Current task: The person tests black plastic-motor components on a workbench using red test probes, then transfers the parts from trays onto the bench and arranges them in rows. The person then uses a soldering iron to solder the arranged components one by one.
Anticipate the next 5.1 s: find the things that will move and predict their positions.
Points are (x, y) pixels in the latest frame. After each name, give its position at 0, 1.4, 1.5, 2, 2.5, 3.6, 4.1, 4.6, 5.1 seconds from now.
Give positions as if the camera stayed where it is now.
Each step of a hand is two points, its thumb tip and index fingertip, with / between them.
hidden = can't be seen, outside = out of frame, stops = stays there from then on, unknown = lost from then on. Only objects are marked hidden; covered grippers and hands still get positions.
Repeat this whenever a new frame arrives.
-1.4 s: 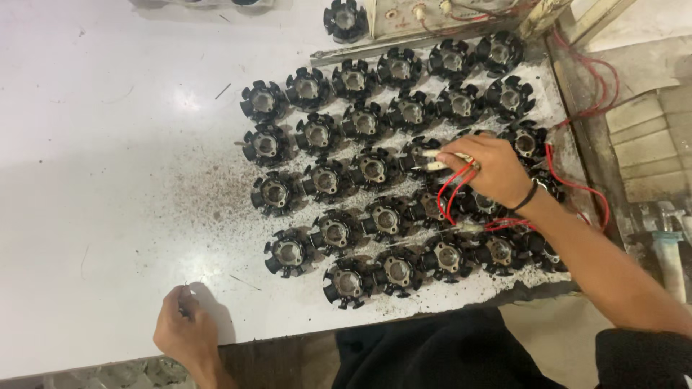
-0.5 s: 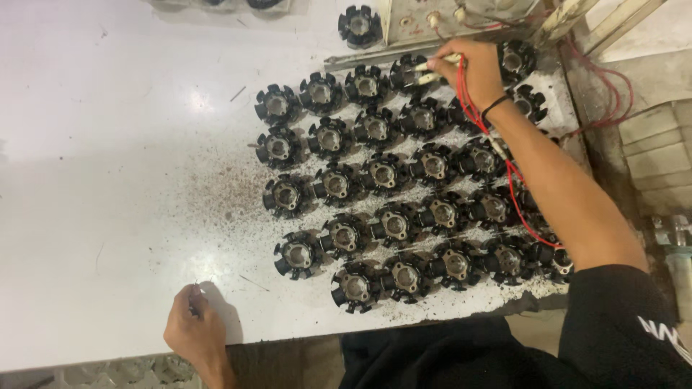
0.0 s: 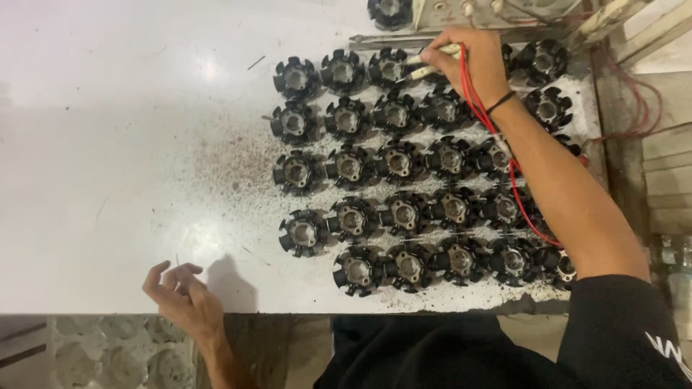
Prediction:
white test probes with red leads: (432, 62) (430, 136) (436, 155) (422, 160) (430, 218) (392, 275) (388, 222) (374, 215) (371, 163)
thin solder wire: hidden (388, 336) (328, 314) (206, 269) (211, 268) (216, 266) stops
left hand: (184, 270)/(180, 261) (410, 362)/(400, 332) (301, 287)/(300, 273) (220, 266)/(217, 263) (223, 267)/(223, 266) stops
right hand: (428, 56)/(433, 51) (423, 126)/(427, 123) (431, 149)/(435, 144) (413, 159)/(419, 152) (425, 217)/(430, 209) (395, 282)/(397, 268) (381, 222)/(382, 213) (363, 210)/(363, 205) (363, 159)/(369, 154)

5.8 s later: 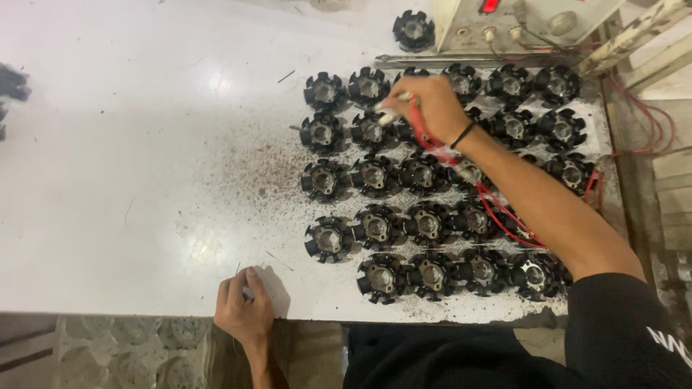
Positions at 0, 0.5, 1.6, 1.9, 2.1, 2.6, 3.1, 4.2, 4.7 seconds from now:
white test probes with red leads: (394, 109) (386, 81) (335, 129) (344, 158) (346, 171) (353, 228) (360, 238) hidden hidden
left hand: (247, 268)/(248, 269) (248, 269)/(247, 270) (245, 270)/(245, 272) (245, 271)/(246, 272) (248, 271)/(248, 272) (247, 272)/(247, 272) (240, 268)/(240, 269) (226, 271)/(225, 265) (266, 283)/(250, 269)
right hand: (387, 105)/(393, 101) (380, 74)/(390, 71) (327, 122)/(335, 119) (336, 154)/(343, 150) (337, 170)/(339, 165) (343, 228)/(349, 220) (359, 240)/(360, 234) outside (280, 284)/(281, 278)

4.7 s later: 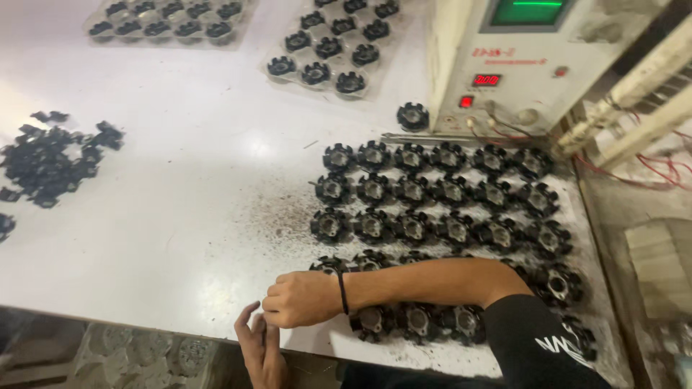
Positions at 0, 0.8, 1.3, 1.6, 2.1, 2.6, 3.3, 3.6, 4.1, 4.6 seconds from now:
clear plastic tray: (146, 359) (146, 359) (146, 359) (146, 359) outside outside (196, 296) (196, 296) (204, 301) (254, 253)
black motor stator: (338, 158) (340, 157) (331, 185) (328, 190) (335, 197) (301, 175) (266, 213) (242, 186) (262, 119) (262, 119)
black motor stator: (333, 189) (333, 189) (334, 195) (330, 199) (338, 205) (302, 184) (277, 218) (304, 118) stops
black motor stator: (329, 226) (329, 226) (329, 226) (329, 226) (338, 217) (303, 197) (345, 122) stops
black motor stator: (328, 267) (328, 267) (328, 267) (328, 267) (328, 267) (328, 267) (337, 276) (325, 272) (218, 220) (237, 184)
black motor stator: (374, 156) (374, 156) (374, 156) (374, 156) (374, 156) (374, 156) (374, 156) (374, 156) (376, 153) (375, 185)
left hand: (268, 323)/(256, 308) (247, 326)/(253, 319) (252, 323)/(245, 315) (227, 347)/(186, 355) (202, 350)/(200, 351) (200, 324)/(198, 326) (352, 304)/(341, 280) (329, 266)/(328, 254) (249, 229)/(219, 229) (265, 176)/(233, 178)
right hand: (279, 319)/(280, 313) (325, 173)/(342, 157) (333, 211)/(346, 194) (331, 223)/(345, 204) (346, 232)/(347, 204) (304, 212)/(302, 194) (278, 247)/(285, 216) (249, 205)/(249, 186) (367, 169)/(377, 139) (372, 215)/(390, 197)

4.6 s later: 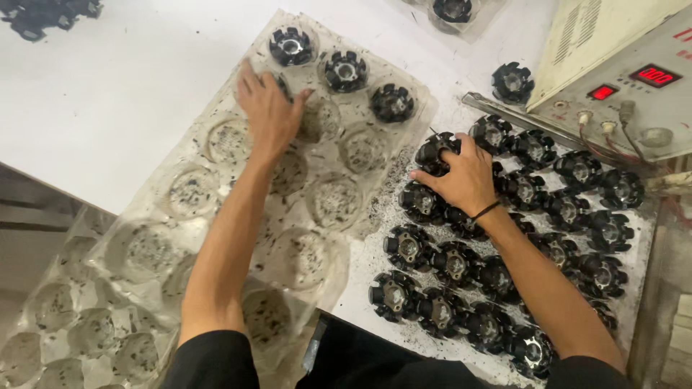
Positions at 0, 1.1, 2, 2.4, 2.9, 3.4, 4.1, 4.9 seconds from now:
clear plastic tray: (276, 178) (338, 126) stops
black motor stator: (275, 89) (312, 55) stops
black motor stator: (439, 149) (241, 123) (285, 100) stops
black motor stator: (432, 160) (364, 77) stops
black motor stator: (491, 134) (484, 130) (401, 135) (382, 156) (392, 148) stops
black motor stator: (478, 172) (478, 172) (394, 146) (337, 123) stops
black motor stator: (408, 246) (408, 246) (424, 249) (416, 241) (252, 143) (255, 156) stops
black motor stator: (467, 219) (467, 219) (467, 219) (467, 219) (449, 230) (390, 204) (313, 178) (313, 178)
black motor stator: (454, 264) (454, 264) (454, 264) (454, 264) (454, 264) (388, 213) (368, 206) (368, 206)
black motor stator: (394, 295) (394, 295) (394, 295) (394, 295) (394, 295) (399, 286) (224, 205) (229, 209)
black motor stator: (534, 148) (534, 148) (534, 148) (534, 148) (534, 148) (534, 148) (534, 148) (522, 164)
black motor stator: (521, 190) (521, 190) (521, 190) (521, 190) (521, 190) (521, 190) (521, 190) (513, 175)
left hand: (309, 89)/(270, 79) (271, 129)/(243, 131) (416, 265)/(403, 244) (421, 234)/(412, 223) (271, 149)/(249, 153) (393, 305)/(393, 284) (241, 206)/(225, 207) (234, 208)/(230, 211)
right hand: (415, 178)/(440, 164) (464, 141)/(497, 122) (384, 170)/(399, 147) (386, 154)/(366, 152) (464, 255)/(430, 232) (381, 233)/(377, 188) (421, 159)/(417, 154) (487, 187)/(518, 172)

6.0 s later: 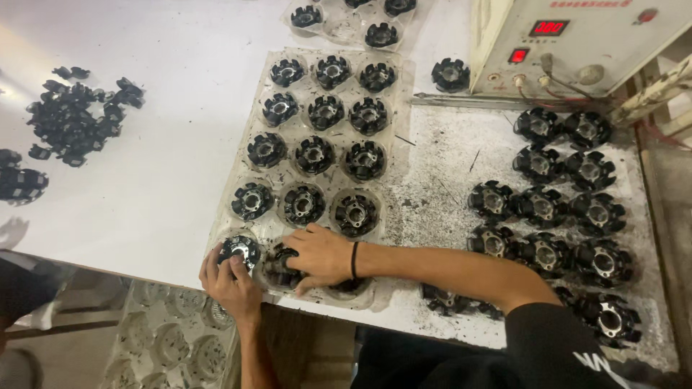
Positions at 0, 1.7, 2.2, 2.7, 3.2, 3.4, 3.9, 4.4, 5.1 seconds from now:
clear plastic tray: (168, 340) hidden (284, 170) (299, 165) (304, 156) stops
black motor stator: (491, 201) (434, 227) (471, 153) (368, 58) (280, 67) (288, 69) (281, 65) stops
black motor stator: (492, 244) (433, 238) (462, 148) (370, 68) (336, 72) (322, 74) (325, 64) stops
black motor stator: hidden hidden (456, 146) (421, 112) (387, 80) (374, 67) stops
black motor stator: (537, 125) (537, 125) (537, 125) (537, 125) (537, 125) (537, 125) (537, 125) (533, 129) (554, 202)
black motor stator: (537, 164) (537, 164) (537, 164) (537, 164) (537, 164) (537, 164) (537, 164) (537, 164) (542, 206)
right hand: (304, 298)/(299, 268) (444, 261)/(441, 235) (454, 179)/(459, 146) (360, 88)/(365, 62) (288, 82)/(277, 38) (309, 86)/(305, 47) (362, 100)/(359, 81) (515, 148)/(534, 134) (522, 230)/(553, 207)

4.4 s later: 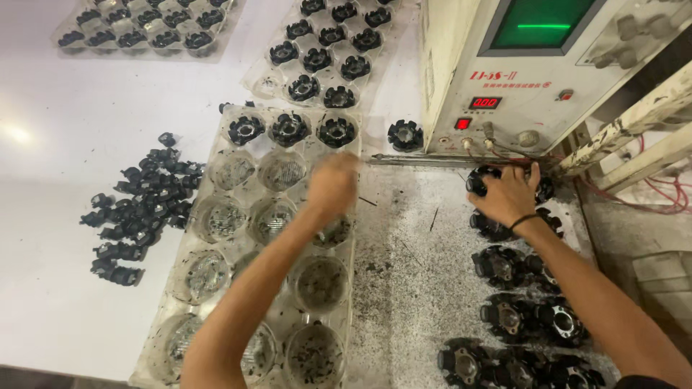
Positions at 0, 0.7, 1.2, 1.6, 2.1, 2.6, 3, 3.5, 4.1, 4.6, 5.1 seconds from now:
black motor stator: (486, 182) (511, 253) (378, 164) (292, 154) (328, 170) stops
black motor stator: (490, 224) (499, 261) (369, 176) (288, 163) (277, 169) stops
black motor stator: (498, 267) (487, 265) (362, 188) (283, 172) (269, 217) stops
black motor stator: (465, 362) (468, 363) (522, 383) (249, 171) (234, 165) (237, 162) (237, 163) (230, 167) stops
black motor stator: (537, 188) (537, 188) (537, 188) (537, 188) (537, 188) (529, 177) (534, 198) (557, 234) (518, 230) (357, 193) (344, 196)
black motor stator: (535, 227) (535, 227) (535, 227) (535, 227) (535, 227) (535, 227) (534, 214) (545, 248) (451, 233) (341, 215) (328, 211)
black motor stator: (551, 268) (551, 268) (551, 268) (551, 268) (551, 268) (551, 268) (551, 268) (535, 254) (443, 240) (336, 223) (324, 220)
black motor stator: (506, 316) (506, 316) (506, 316) (506, 316) (506, 316) (506, 316) (506, 316) (506, 316) hidden hidden (237, 199)
left hand: (348, 189)/(357, 170) (435, 369)/(473, 358) outside/(516, 385) (281, 187)/(257, 173) (244, 169)/(236, 165) (247, 167)/(240, 161) (247, 166)/(235, 160) (440, 268)/(475, 258) (537, 341)/(539, 302) (480, 335)/(478, 303) (266, 215)/(246, 198)
right hand: (472, 198)/(488, 184) (485, 281)/(511, 256) (370, 207)/(376, 165) (291, 186)/(296, 156) (330, 223)/(324, 207) (517, 193)/(542, 183) (520, 223)/(545, 204) (527, 268)/(553, 253) (496, 250)/(510, 231) (359, 231)/(362, 203) (346, 232)/(347, 202)

